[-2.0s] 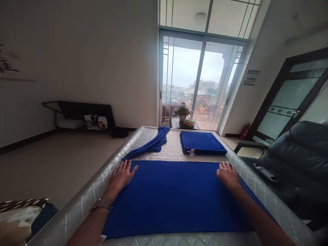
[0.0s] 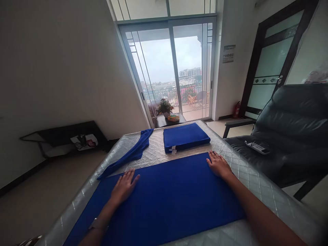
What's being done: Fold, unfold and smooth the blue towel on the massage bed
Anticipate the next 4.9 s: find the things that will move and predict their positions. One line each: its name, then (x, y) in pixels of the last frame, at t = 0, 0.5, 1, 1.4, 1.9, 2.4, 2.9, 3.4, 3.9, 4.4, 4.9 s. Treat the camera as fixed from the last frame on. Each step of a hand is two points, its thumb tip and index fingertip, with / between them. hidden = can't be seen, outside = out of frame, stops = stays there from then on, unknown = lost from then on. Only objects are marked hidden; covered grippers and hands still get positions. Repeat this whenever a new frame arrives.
left hand: (138, 178)/(134, 170) (116, 182)/(111, 176) (118, 181)/(112, 175) (118, 181)/(112, 176) (117, 182)/(111, 176) (119, 177)/(114, 174) (164, 173)/(160, 165) (117, 182)/(113, 176) stops
right hand: (208, 160)/(209, 152) (209, 160)/(210, 152) (204, 159)/(205, 154) (157, 173)/(161, 163) (208, 160)/(210, 152) stops

